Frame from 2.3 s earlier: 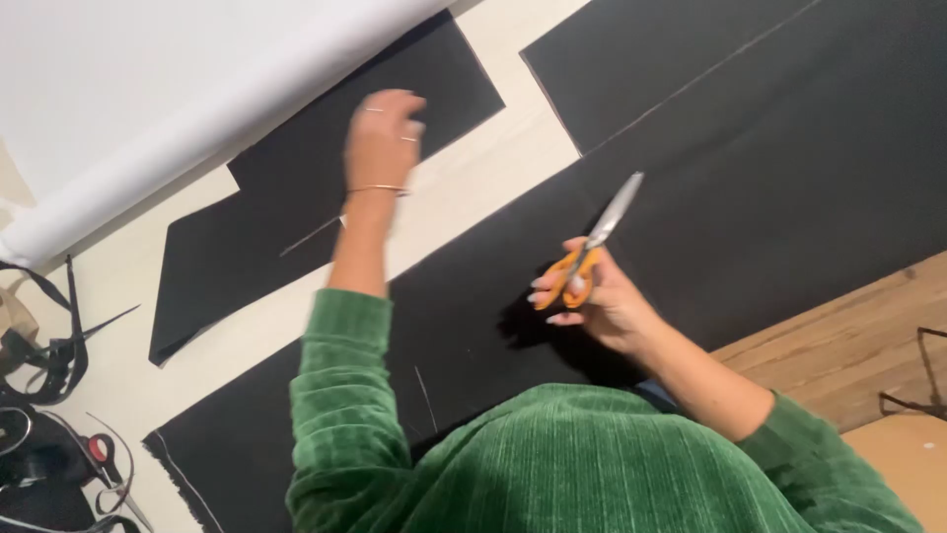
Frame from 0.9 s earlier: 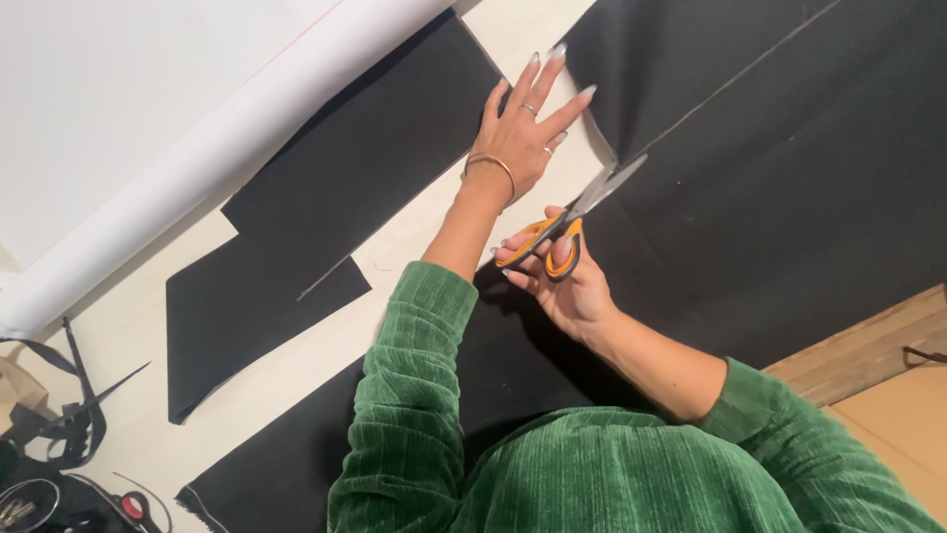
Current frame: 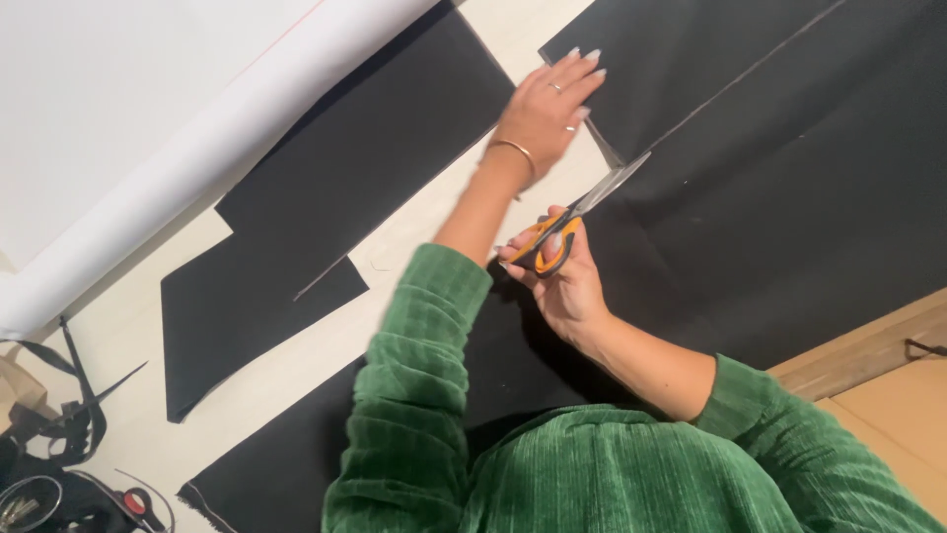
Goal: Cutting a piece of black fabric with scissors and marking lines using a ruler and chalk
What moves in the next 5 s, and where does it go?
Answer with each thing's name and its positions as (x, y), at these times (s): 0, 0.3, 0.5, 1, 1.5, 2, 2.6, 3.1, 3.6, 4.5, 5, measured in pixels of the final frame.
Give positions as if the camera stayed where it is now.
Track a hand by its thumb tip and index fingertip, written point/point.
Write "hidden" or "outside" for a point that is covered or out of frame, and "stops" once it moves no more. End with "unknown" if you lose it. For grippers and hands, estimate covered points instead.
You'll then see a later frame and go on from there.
orange-handled scissors: (571, 215) (576, 208) (577, 207) (586, 205) (581, 206) (584, 205) (601, 193) (610, 185) (625, 175) (658, 154) (677, 138)
left hand: (577, 111)/(601, 77) (554, 105)/(574, 64) stops
right hand: (551, 234)/(549, 216) (542, 223)/(551, 210) (542, 222)/(554, 210) (551, 221)/(563, 209) (541, 224)/(557, 208) (537, 242)/(561, 207) (558, 216)/(575, 196) (564, 216)/(585, 189) (583, 193)/(598, 180) (629, 161)/(622, 179) (647, 144)/(641, 161)

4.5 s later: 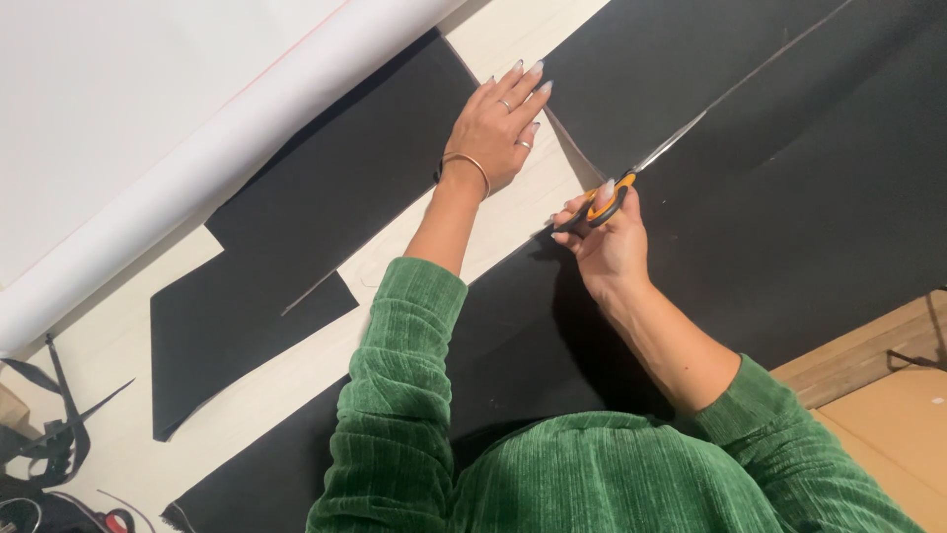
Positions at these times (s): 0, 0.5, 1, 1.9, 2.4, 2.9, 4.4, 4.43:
orange-handled scissors: (632, 173) (649, 158) (658, 150) (668, 138) (685, 121) (702, 107) (735, 84) (737, 83)
right hand: (605, 180)/(599, 197) (622, 164)/(617, 180) (631, 157)/(626, 178) (641, 145)/(640, 168) (662, 125)/(652, 152) (677, 113)/(668, 139) (709, 89)/(705, 112) (714, 87)/(708, 111)

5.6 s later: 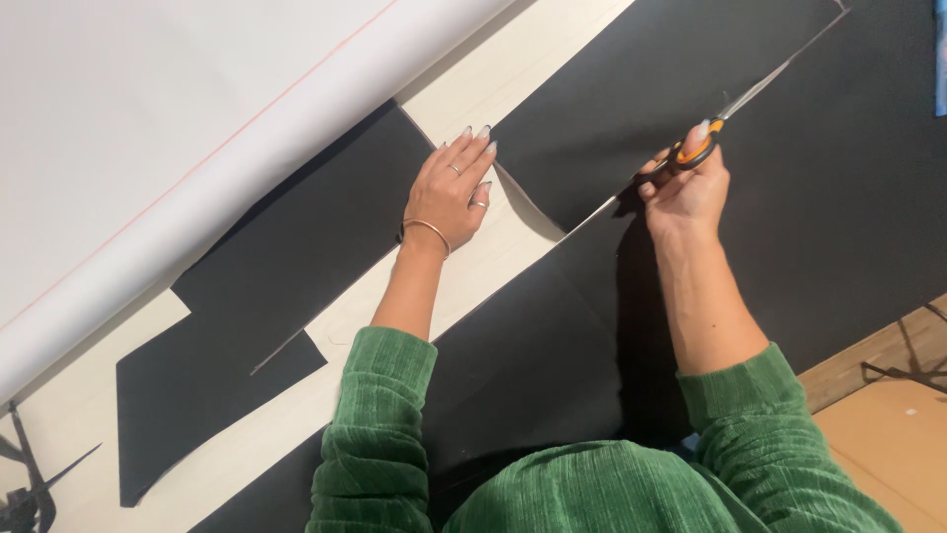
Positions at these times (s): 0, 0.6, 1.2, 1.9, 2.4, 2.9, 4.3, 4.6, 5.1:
orange-handled scissors: (719, 120) (734, 108) (751, 95) (777, 77) (789, 68) (793, 67) (899, 77) (917, 61) outside
left hand: (487, 183)/(497, 148) (486, 185)/(495, 149) (486, 184)/(495, 149) (481, 184)/(495, 149) (480, 185)/(496, 149) (533, 179)/(545, 144) (685, 195)/(675, 146) (661, 189)/(661, 146) (668, 174)/(662, 143)
right hand: (708, 122)/(683, 150) (724, 110)/(691, 139) (742, 99)/(705, 126) (756, 85)/(741, 109) (771, 71)/(754, 99) (772, 68)/(751, 96) (927, 89)/(904, 89) (938, 83)/(917, 60) outside/(942, 59)

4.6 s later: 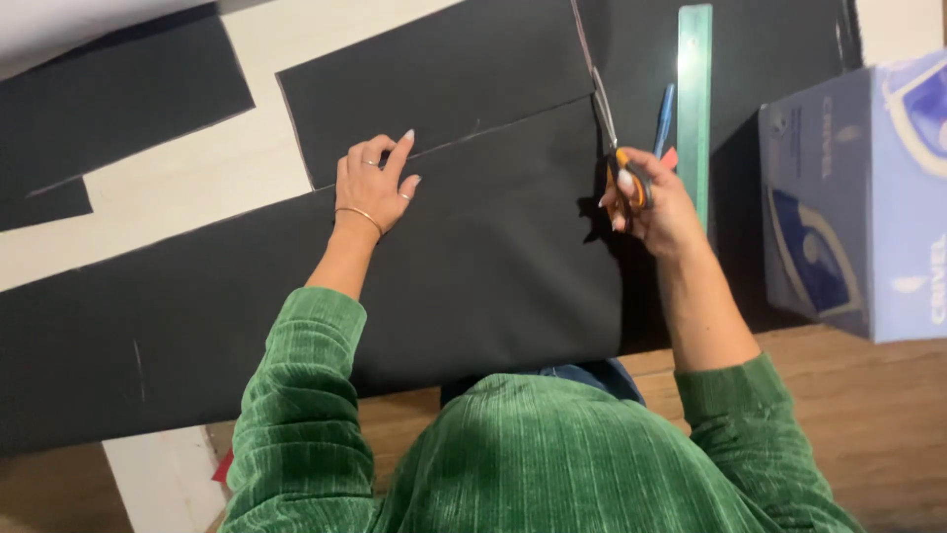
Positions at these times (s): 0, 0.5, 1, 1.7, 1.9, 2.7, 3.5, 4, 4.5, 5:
orange-handled scissors: (616, 151) (626, 152) (625, 146) (632, 146) (630, 144) (621, 126) (617, 107) (610, 88) (604, 67) (597, 45)
left hand: (415, 179)/(410, 137) (417, 166)/(411, 135) (450, 114)/(420, 73) (449, 114)/(418, 72) (450, 114)/(418, 73) stops
right hand: (619, 174)/(621, 151) (626, 179)/(627, 156) (624, 179)/(623, 151) (636, 178)/(629, 154) (629, 179)/(626, 151) (618, 162)/(622, 131) (608, 141)/(615, 112) (605, 120)/(611, 93) (599, 99)/(605, 73) (592, 72)/(597, 50)

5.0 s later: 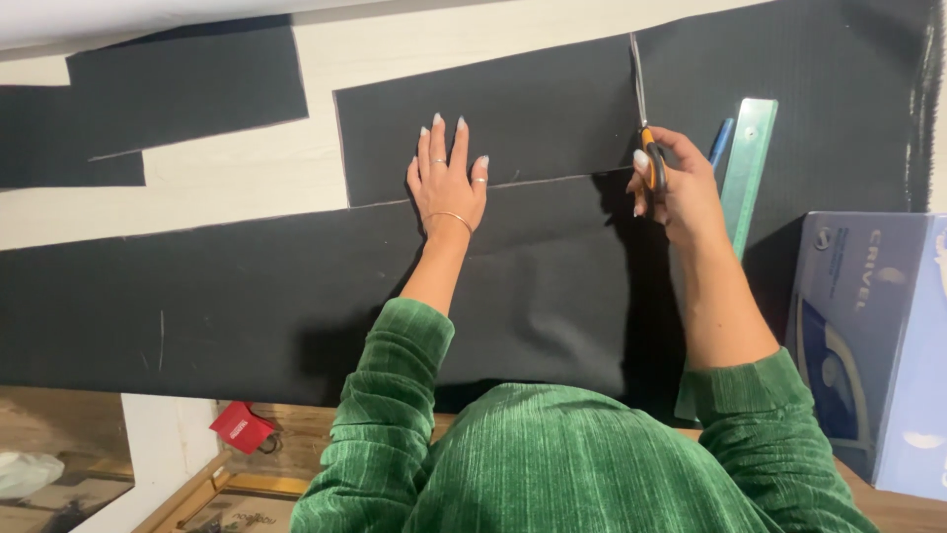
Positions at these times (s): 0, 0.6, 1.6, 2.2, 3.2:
orange-handled scissors: (645, 130) (646, 117) (627, 297) (575, 307) (544, 298)
black fabric rectangle, slightly tapered: (490, 123) (490, 123) (488, 117) (438, 136) (318, 147)
left hand: (483, 161)/(462, 124) (482, 159)/(462, 124) (384, 146)/(327, 133) (371, 238)/(325, 210) (230, 157)/(236, 153)
right hand: (636, 154)/(646, 130) (634, 141)/(643, 117) (630, 341)/(637, 314) (527, 359)/(516, 323) (420, 283)/(424, 258)

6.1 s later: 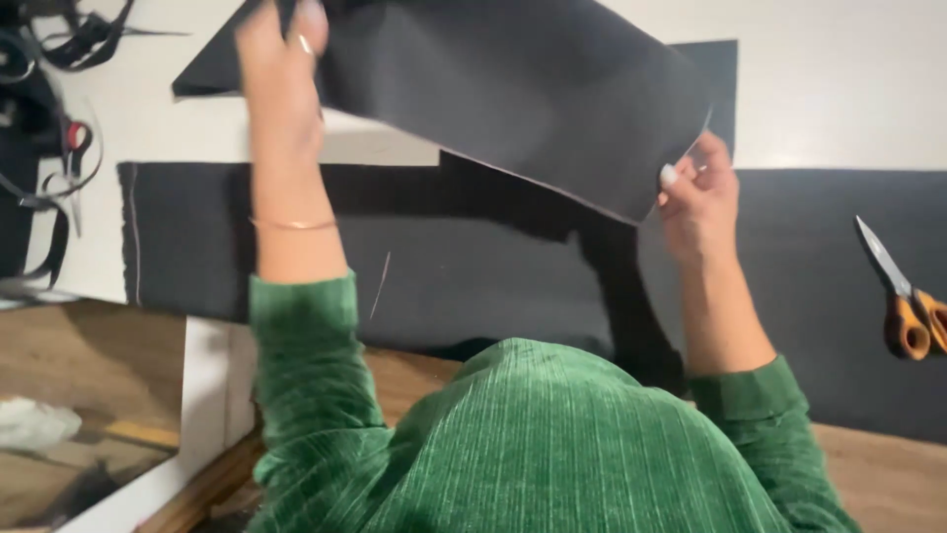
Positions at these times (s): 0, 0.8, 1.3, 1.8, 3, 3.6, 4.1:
black fabric rectangle, slightly tapered: (707, 81) (601, 83) (587, 82) (302, 42) stops
black fabric rectangle with chalked edges: (511, 92) (662, 185) (665, 184) (667, 181) (695, 165) stops
left hand: (334, 22)/(342, 12) (477, 128)/(439, 91) (447, 97)/(434, 78) unknown
right hand: (666, 170)/(689, 131) (797, 226)/(801, 217) (800, 227)/(808, 223) (803, 223)/(811, 218) (762, 318)/(769, 274) (741, 388)/(743, 331) (728, 379)/(737, 321)

